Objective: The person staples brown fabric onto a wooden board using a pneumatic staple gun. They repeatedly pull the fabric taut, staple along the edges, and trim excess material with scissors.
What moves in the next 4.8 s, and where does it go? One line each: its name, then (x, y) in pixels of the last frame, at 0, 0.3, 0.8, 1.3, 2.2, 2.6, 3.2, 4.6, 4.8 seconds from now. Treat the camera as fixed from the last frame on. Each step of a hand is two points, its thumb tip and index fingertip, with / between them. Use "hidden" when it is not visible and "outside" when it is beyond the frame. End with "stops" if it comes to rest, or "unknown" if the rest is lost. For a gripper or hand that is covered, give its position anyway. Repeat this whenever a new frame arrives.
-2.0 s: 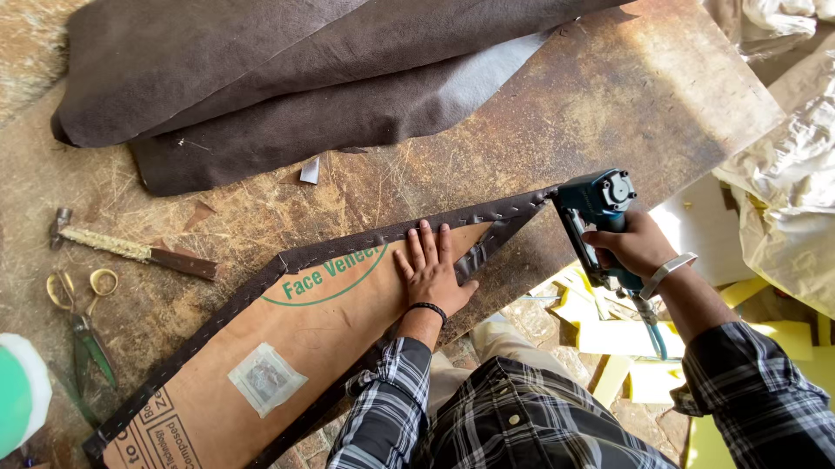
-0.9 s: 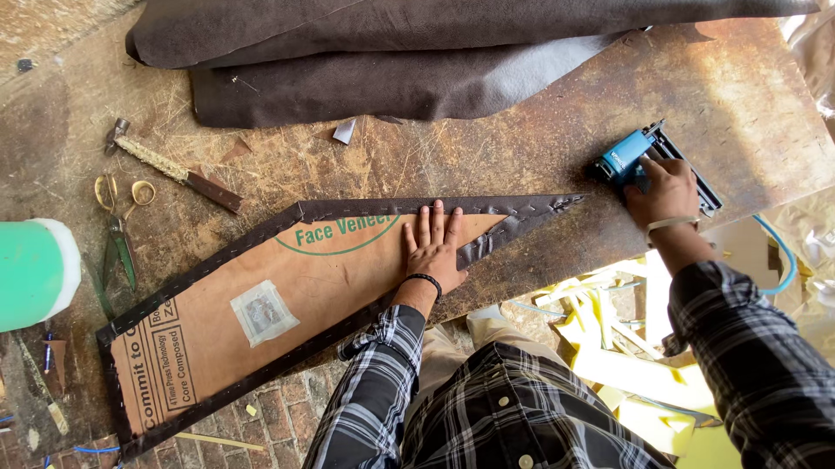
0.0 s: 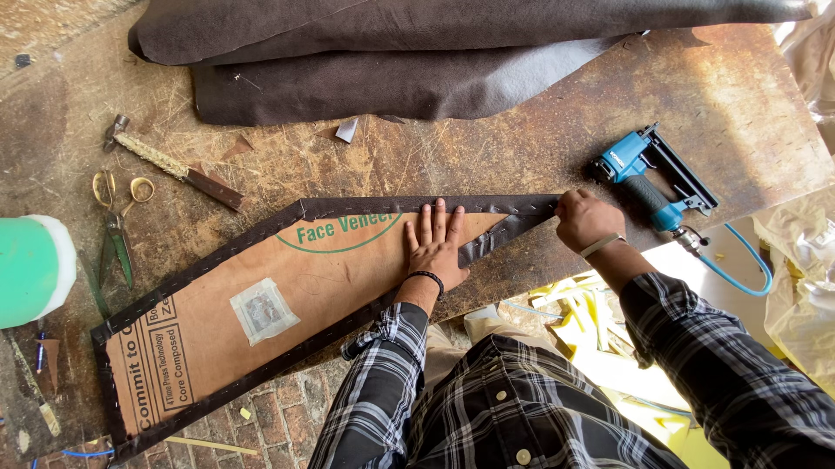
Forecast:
brown upholstered tapered board marked Face Veneer: (307, 287) (307, 287) (307, 287) (336, 258) (266, 260) (226, 302) (297, 294) (292, 307) (276, 333)
left hand: (466, 272)/(460, 204) (468, 275)/(461, 205) (465, 273)/(461, 206) (399, 306)/(370, 272) (245, 320)/(241, 304) (145, 257)/(153, 278) (248, 296)/(215, 270) (258, 354)/(290, 365) (215, 388)/(255, 378)
right hand: (559, 209)/(566, 211) (482, 297)/(482, 301) (561, 262)/(558, 257) (469, 264)/(457, 246) (299, 294)/(288, 268) (224, 277)/(254, 248) (360, 293)/(371, 243) (335, 275)/(339, 208) (319, 315)/(343, 263)

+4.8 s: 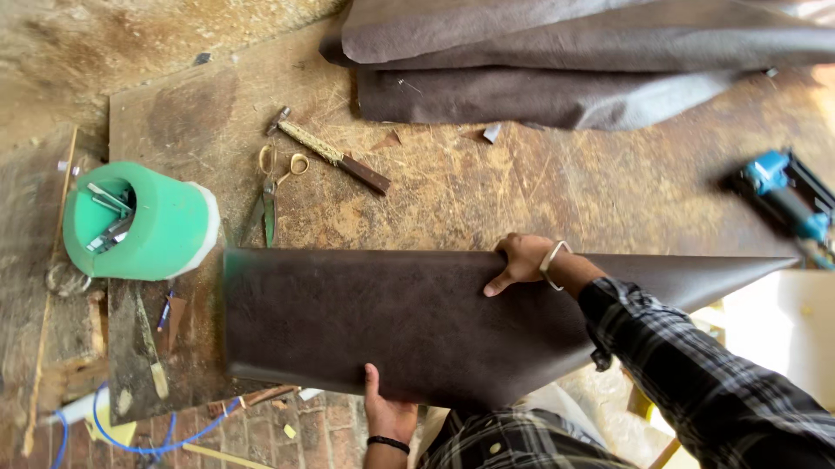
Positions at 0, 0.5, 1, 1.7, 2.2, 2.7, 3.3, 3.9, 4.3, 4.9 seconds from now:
brown upholstered tapered board marked Face Veneer: (444, 315) (521, 395) outside outside outside outside outside hidden hidden hidden
left hand: (367, 369)/(388, 372) (419, 363)/(441, 357) (674, 378)/(670, 358) outside outside outside (617, 431)/(605, 424) (559, 314)/(565, 317) (533, 227)/(542, 230) (573, 105)/(574, 101)
right hand: (491, 300)/(501, 262) (593, 423)/(628, 381) outside outside outside outside outside (651, 412)/(683, 386) (649, 269)/(665, 248) outside

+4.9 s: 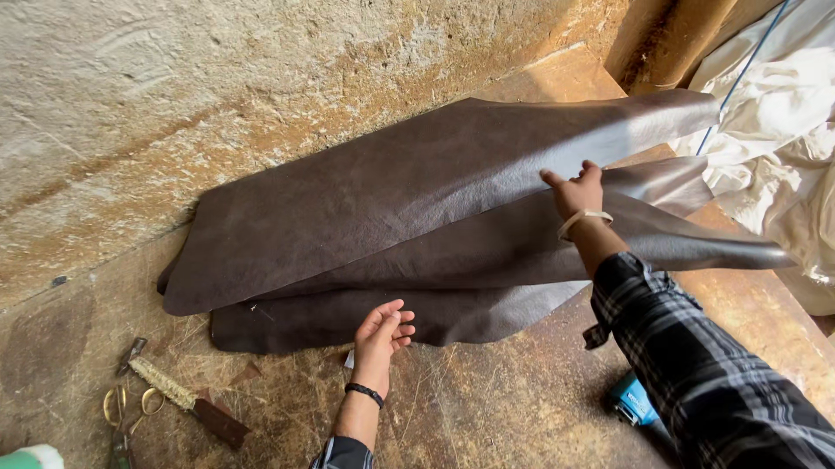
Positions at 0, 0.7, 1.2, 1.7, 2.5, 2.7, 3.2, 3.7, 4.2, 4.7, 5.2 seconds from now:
blue pneumatic staple gun: (637, 401) (637, 401) (637, 401) (637, 401) (637, 401) (637, 401) (673, 420) (687, 364) stops
tapered board marked High Solid with loose brown fabric cover: (417, 182) (447, 173) (438, 380) outside (339, 457) outside outside outside outside outside outside
left hand: (395, 316)/(401, 305) (386, 320)/(386, 311) outside outside outside outside (477, 432)/(474, 398) (535, 420)/(522, 369) (536, 440)/(526, 389) (538, 421)/(518, 384) (526, 361)/(501, 335)
right hand: (544, 171)/(588, 162) (569, 171)/(555, 168) (589, 424)/(567, 371) outside/(483, 415) outside outside (623, 424)/(632, 414) (576, 369)/(595, 346) (583, 379)/(591, 366) (585, 369)/(587, 364) (584, 364)/(592, 365)

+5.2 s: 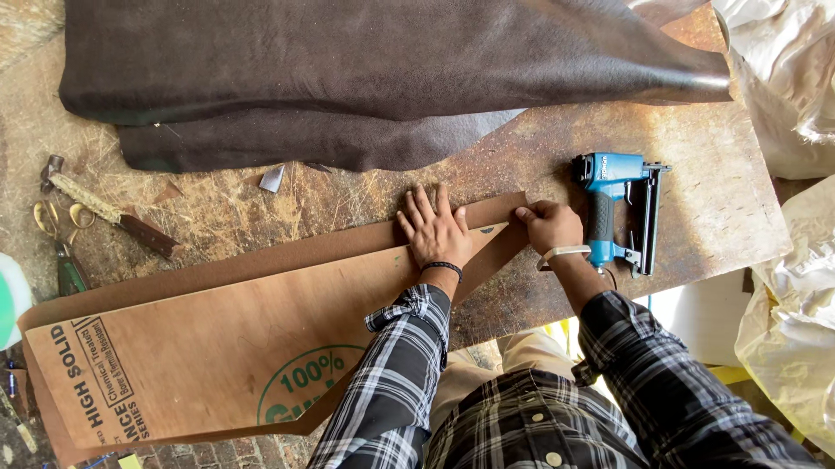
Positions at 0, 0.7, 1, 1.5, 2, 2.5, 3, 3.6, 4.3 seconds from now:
blue pneumatic staple gun: (617, 205) (617, 205) (617, 205) (617, 205) (621, 200) (537, 252) (531, 255) (548, 267) (297, 340)
tapered board marked High Solid with loose brown fabric cover: (261, 332) (247, 326) (243, 324) (243, 322) (247, 325) (244, 328) (242, 328) (251, 320) (281, 310)
left hand: (460, 209)/(437, 185) (499, 231)/(464, 188) (495, 237)/(468, 193) (494, 229)/(494, 217) (495, 235)/(492, 219) (497, 236)/(493, 217) (495, 240)/(493, 218) (496, 229)/(485, 203) (168, 365)/(139, 368)
right hand: (518, 211)/(528, 212) (516, 225)/(528, 223) (505, 230)/(512, 227) (492, 251)/(494, 235) (588, 215)/(634, 181) (534, 267)/(545, 273) (529, 270)/(540, 274) (540, 280)/(549, 293) (317, 352)/(335, 345)

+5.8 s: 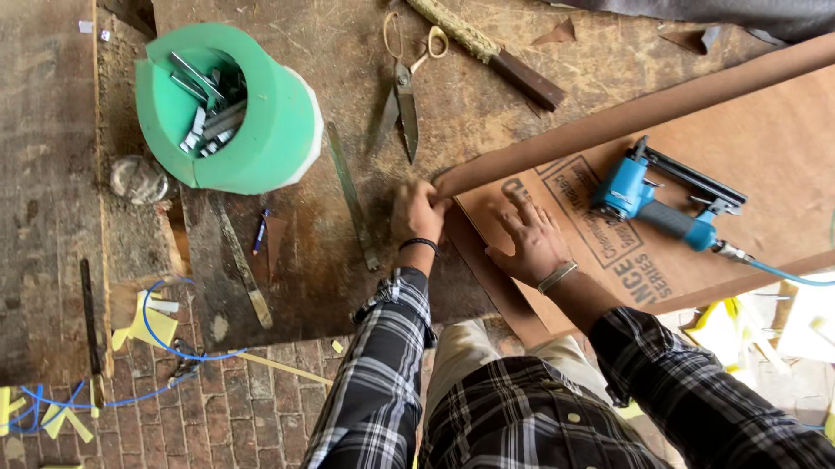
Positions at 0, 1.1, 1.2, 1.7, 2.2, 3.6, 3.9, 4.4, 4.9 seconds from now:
blue pneumatic staple gun: (659, 201) (659, 201) (659, 201) (607, 175) (489, 176) (695, 192) (697, 186) stops
tapered board marked High Solid with loose brown fabric cover: (731, 182) (751, 169) (752, 156) (752, 155) (737, 149) (727, 141) (724, 132) (729, 141) (718, 144)
left hand: (448, 200)/(432, 193) (487, 190)/(487, 181) (496, 202)/(492, 190) (495, 214)/(492, 199) (507, 205)/(506, 198) (484, 248)/(455, 238) (475, 253)/(464, 258) (488, 257)/(471, 258) (504, 272)/(488, 270)
right hand: (491, 251)/(492, 205) (490, 250)/(491, 183) (531, 217)/(524, 183) (586, 192)/(601, 172) (502, 188)/(519, 191) (659, 217)/(652, 179) (635, 211)/(629, 193) (531, 263)/(523, 238) (486, 265)/(512, 260)

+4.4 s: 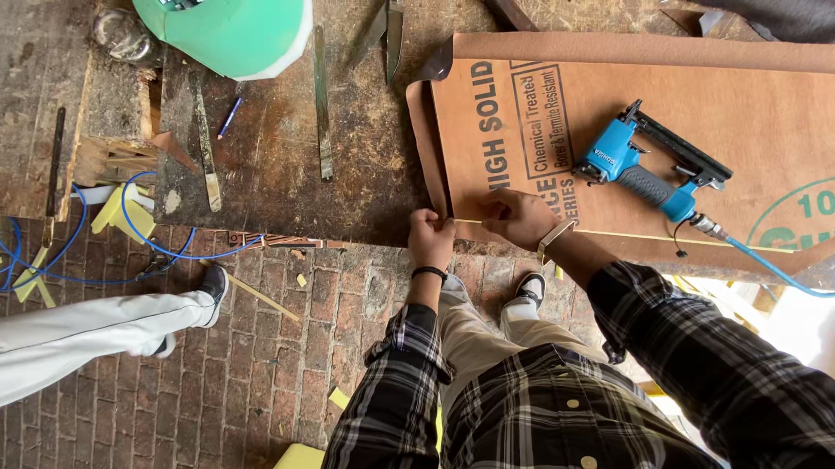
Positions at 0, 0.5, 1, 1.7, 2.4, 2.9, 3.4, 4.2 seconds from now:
blue pneumatic staple gun: (647, 167) (647, 167) (647, 167) (647, 167) (513, 186) (585, 160) (618, 176) (632, 163)
tapered board marked High Solid with loose brown fabric cover: (698, 150) (686, 142) (682, 128) (720, 142) (743, 140) (737, 142) (727, 167) (688, 118)
left hand: (451, 215)/(434, 212) (461, 230)/(446, 226) (464, 174)/(487, 163) (490, 212)/(494, 205) (517, 206)/(504, 203) (529, 221)/(512, 223) (437, 115)/(428, 113) (467, 120)/(474, 117)
right hand: (487, 224)/(487, 200) (445, 216)/(472, 221) (473, 228)/(495, 238) (568, 208)/(571, 196) (538, 215)/(544, 213) (580, 198)/(590, 179) (571, 172)/(572, 153) (485, 128)/(475, 123)

